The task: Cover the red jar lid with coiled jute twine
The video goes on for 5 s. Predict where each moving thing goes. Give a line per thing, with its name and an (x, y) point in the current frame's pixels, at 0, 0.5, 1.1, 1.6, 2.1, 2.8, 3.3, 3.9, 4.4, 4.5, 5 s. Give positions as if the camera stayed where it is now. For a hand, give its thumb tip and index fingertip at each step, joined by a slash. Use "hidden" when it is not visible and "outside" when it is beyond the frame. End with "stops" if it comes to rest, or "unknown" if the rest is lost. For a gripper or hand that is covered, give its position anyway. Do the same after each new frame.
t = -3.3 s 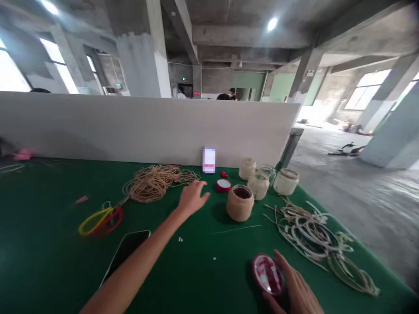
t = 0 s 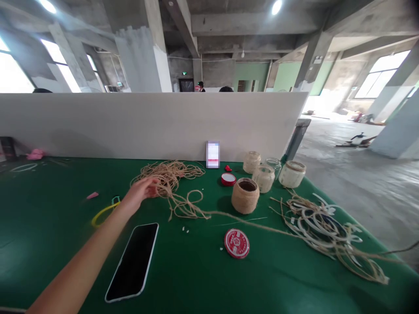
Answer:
length of jute twine: hidden hidden (310, 261) (317, 264) (312, 274) (315, 257) (312, 253) stops

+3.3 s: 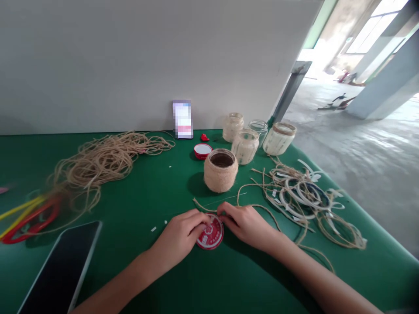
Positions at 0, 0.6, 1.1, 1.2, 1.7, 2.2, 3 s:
right hand: (223, 217)/(219, 216) (223, 221)/(218, 222) (222, 225)/(220, 227) (222, 226)/(219, 228) (223, 228)/(222, 229) (224, 222)/(221, 223) (225, 220)/(222, 219)

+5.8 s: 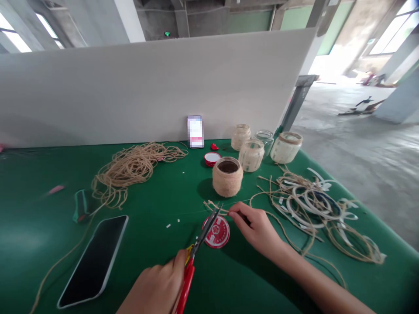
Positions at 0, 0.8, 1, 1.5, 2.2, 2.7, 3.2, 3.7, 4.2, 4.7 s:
red and yellow scissors: (192, 255) (180, 218) (174, 209) stops
left hand: (173, 281)/(186, 266) (183, 226)/(177, 231) (172, 215)/(165, 215) (211, 224)/(217, 224) (213, 229)/(221, 232) (212, 227)/(216, 231) (211, 226)/(219, 221) (214, 226)/(219, 228) (214, 226)/(218, 228) (215, 225)/(214, 229)
right hand: (232, 213)/(230, 219) (233, 208)/(231, 210) (231, 211)/(229, 213) (228, 221)/(226, 222) (226, 226)/(226, 228) (226, 226)/(223, 232) (225, 229)/(224, 235) (227, 232)/(226, 233) stops

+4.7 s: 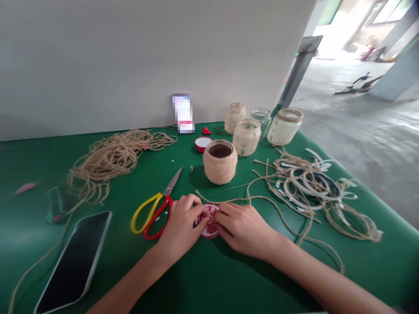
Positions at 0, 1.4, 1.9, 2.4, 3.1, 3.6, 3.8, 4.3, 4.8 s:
left hand: (207, 215)/(206, 219) (208, 214)/(207, 217) (209, 214)/(209, 218) (201, 214)/(214, 208) (215, 224)/(202, 207) (210, 220)/(201, 207) (201, 214)/(204, 210) (210, 211)/(209, 213) (209, 211)/(209, 214)
right hand: (218, 224)/(217, 224) (219, 222)/(219, 224) (219, 226)/(219, 228) (219, 227)/(218, 228) (222, 216)/(220, 216) (220, 220)/(218, 221) (221, 218)/(218, 220) (220, 217)/(217, 220) (219, 219)/(216, 224)

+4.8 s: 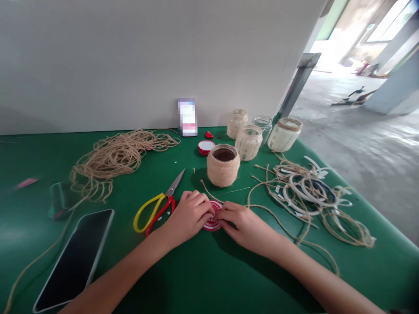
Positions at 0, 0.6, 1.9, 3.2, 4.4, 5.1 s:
left hand: (212, 213)/(212, 216) (211, 210)/(210, 215) (217, 228)/(212, 203) (204, 211)/(206, 214) (206, 207)/(208, 211) (212, 227)/(203, 209)
right hand: (221, 220)/(218, 226) (223, 221)/(218, 224) (225, 216)/(222, 214) (225, 219)/(217, 222) (224, 221)/(216, 226) (228, 223)/(220, 217)

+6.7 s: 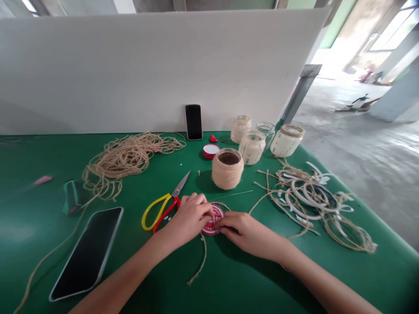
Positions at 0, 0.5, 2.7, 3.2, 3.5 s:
smartphone: (194, 122) (194, 122) (194, 131) (194, 135) (194, 138)
left hand: (210, 215)/(211, 220) (210, 216)/(209, 214) (189, 141)/(186, 141) unknown
right hand: (225, 230)/(214, 235) (225, 228)/(213, 233) (228, 222)/(222, 224) stops

